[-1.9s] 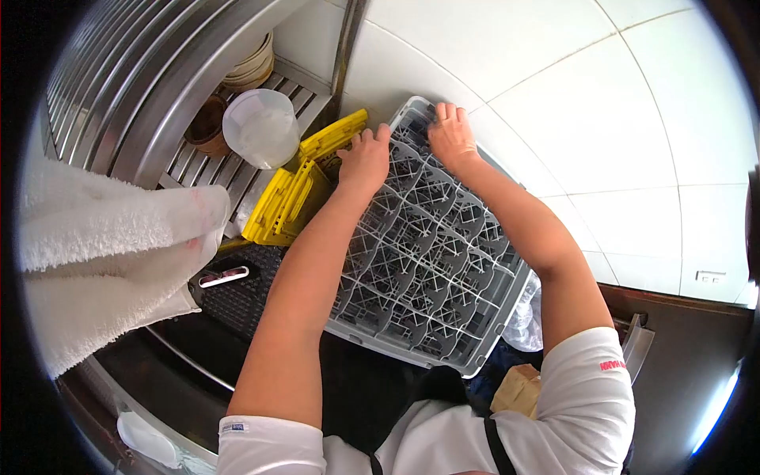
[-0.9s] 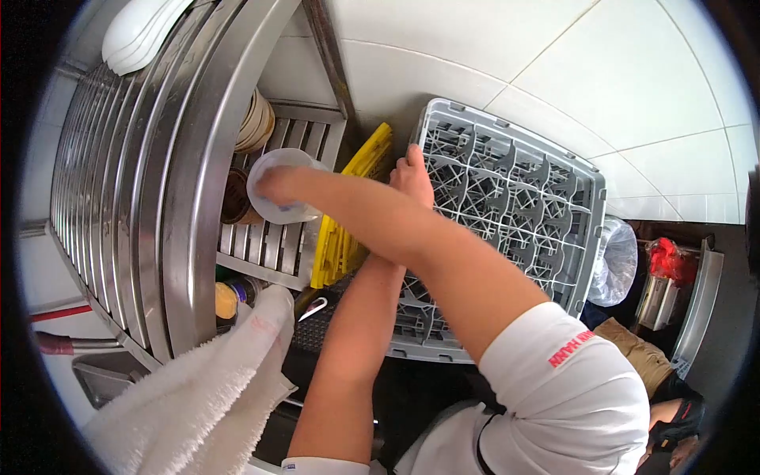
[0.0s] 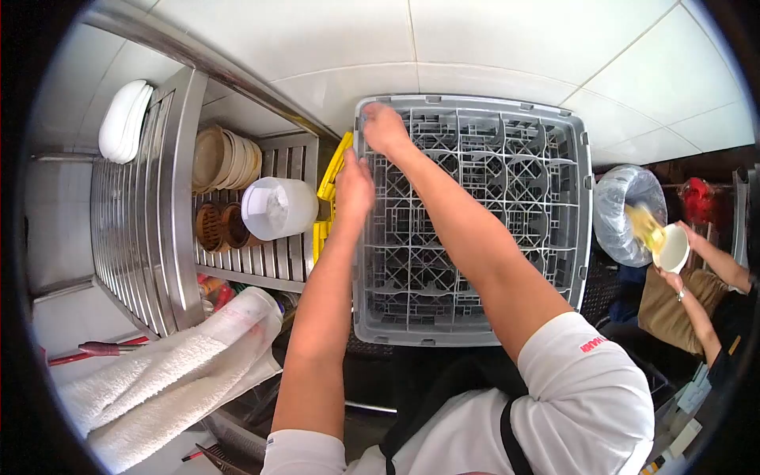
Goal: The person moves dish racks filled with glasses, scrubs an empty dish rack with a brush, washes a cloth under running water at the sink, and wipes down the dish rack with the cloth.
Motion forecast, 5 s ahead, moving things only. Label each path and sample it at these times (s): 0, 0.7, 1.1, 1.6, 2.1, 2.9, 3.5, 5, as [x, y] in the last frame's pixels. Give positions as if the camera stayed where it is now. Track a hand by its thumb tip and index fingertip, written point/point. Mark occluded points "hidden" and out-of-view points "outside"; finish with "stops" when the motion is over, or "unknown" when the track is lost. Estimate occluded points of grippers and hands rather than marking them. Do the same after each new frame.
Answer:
small light blue cloth: [368, 116] [376, 132] [375, 128] [373, 132] [368, 117] [371, 142] [376, 150] [368, 148]
right hand: [368, 125]/[364, 116] [381, 136]/[380, 130] [375, 127]/[383, 123] [374, 132]/[370, 128] [373, 110]/[373, 108] [365, 133]/[365, 127] [377, 129]/[376, 129] [367, 147]/[373, 143]

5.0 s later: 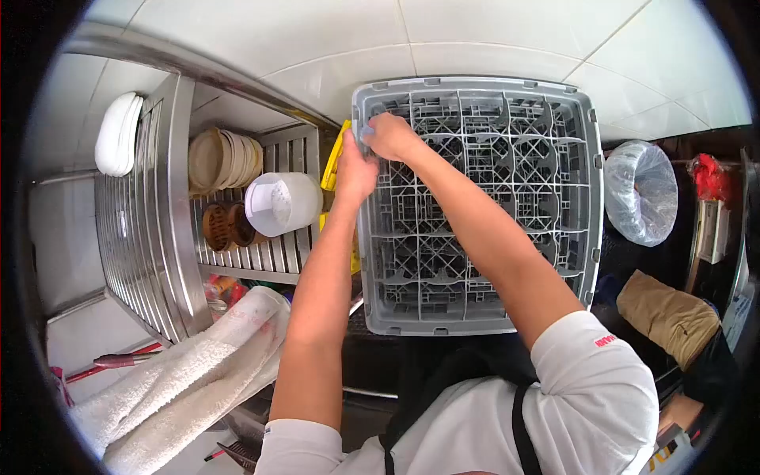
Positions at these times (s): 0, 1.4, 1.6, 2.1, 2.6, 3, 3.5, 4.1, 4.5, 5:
small light blue cloth: [368, 135] [371, 120] [368, 123] [363, 130] [355, 130] [398, 159] [416, 195] [409, 173] [374, 176] [367, 158]
left hand: [372, 156]/[356, 127] [370, 156]/[354, 130] [371, 155]/[355, 130] [373, 151]/[359, 128] [371, 146]/[361, 128] [363, 199]/[341, 182] [366, 208]/[345, 193] [361, 209]/[353, 201] [371, 213]/[358, 202] [371, 217]/[357, 202]
right hand: [367, 135]/[373, 131] [365, 113]/[371, 102] [365, 121]/[370, 107] [366, 132]/[366, 123] [358, 143]/[357, 125] [395, 173]/[398, 150] [408, 204]/[415, 175] [412, 185]/[421, 164] [360, 183]/[377, 159] [355, 165]/[375, 135]

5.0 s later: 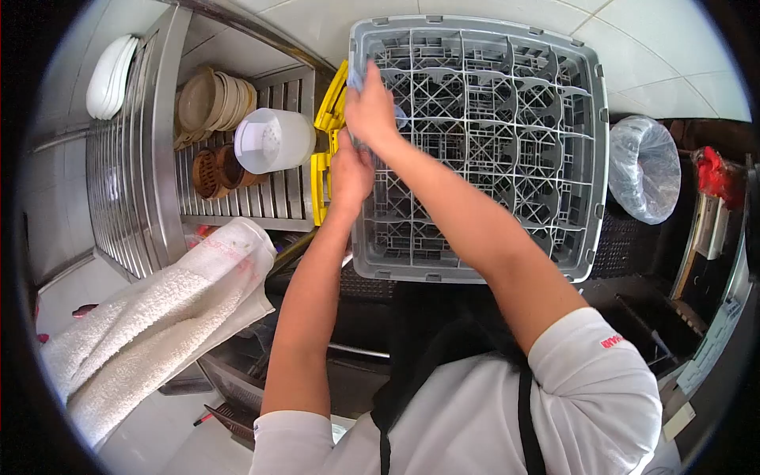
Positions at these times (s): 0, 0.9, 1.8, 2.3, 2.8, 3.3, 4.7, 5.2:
gray plastic dish rack: [477, 147] [479, 149] [484, 153] [484, 156] [482, 155] [482, 155] [490, 165] [505, 168]
small light blue cloth: [362, 85] [367, 95] [364, 151] [376, 141] [376, 145] [379, 138] [367, 128] [372, 109]
left hand: [364, 149]/[350, 134] [364, 148]/[349, 128] [343, 133]/[350, 128] [347, 134]/[347, 129] [344, 132]/[348, 129] [340, 135]/[346, 131] [348, 125]/[353, 106] [361, 128]/[366, 110]
right hand: [349, 90]/[372, 64] [352, 103]/[380, 67] [374, 152]/[376, 137] [373, 147]/[374, 138] [361, 158]/[364, 143] [355, 138]/[368, 120] [571, 123]/[570, 112] [596, 128]/[612, 119]

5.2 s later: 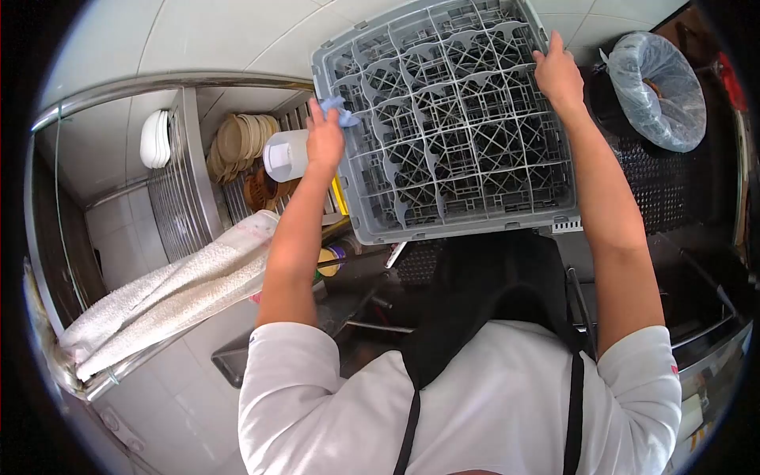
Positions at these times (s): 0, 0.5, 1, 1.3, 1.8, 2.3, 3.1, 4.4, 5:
gray plastic dish rack: [449, 121] [451, 119] [443, 116] [435, 120] [431, 121] [440, 124] [422, 139] [430, 125] [431, 127]
small light blue cloth: [338, 112] [335, 122] [343, 133] [330, 119] [330, 114] [357, 194] [354, 213] [364, 157] [359, 173]
left hand: [334, 128]/[335, 113] [332, 143]/[334, 127] [345, 161]/[341, 145] [332, 142]/[327, 125] [335, 134]/[327, 121] [365, 228]/[355, 212] [344, 219]/[337, 202] [358, 198]/[337, 169] [363, 195]/[339, 170]
right hand: [538, 51]/[556, 36] [540, 51]/[551, 48] [541, 52]/[550, 49] [540, 53]/[551, 50] [538, 51]/[551, 48] [538, 52]/[549, 50] [356, 204]/[353, 191] [356, 169]/[363, 170] [359, 193]/[357, 185]

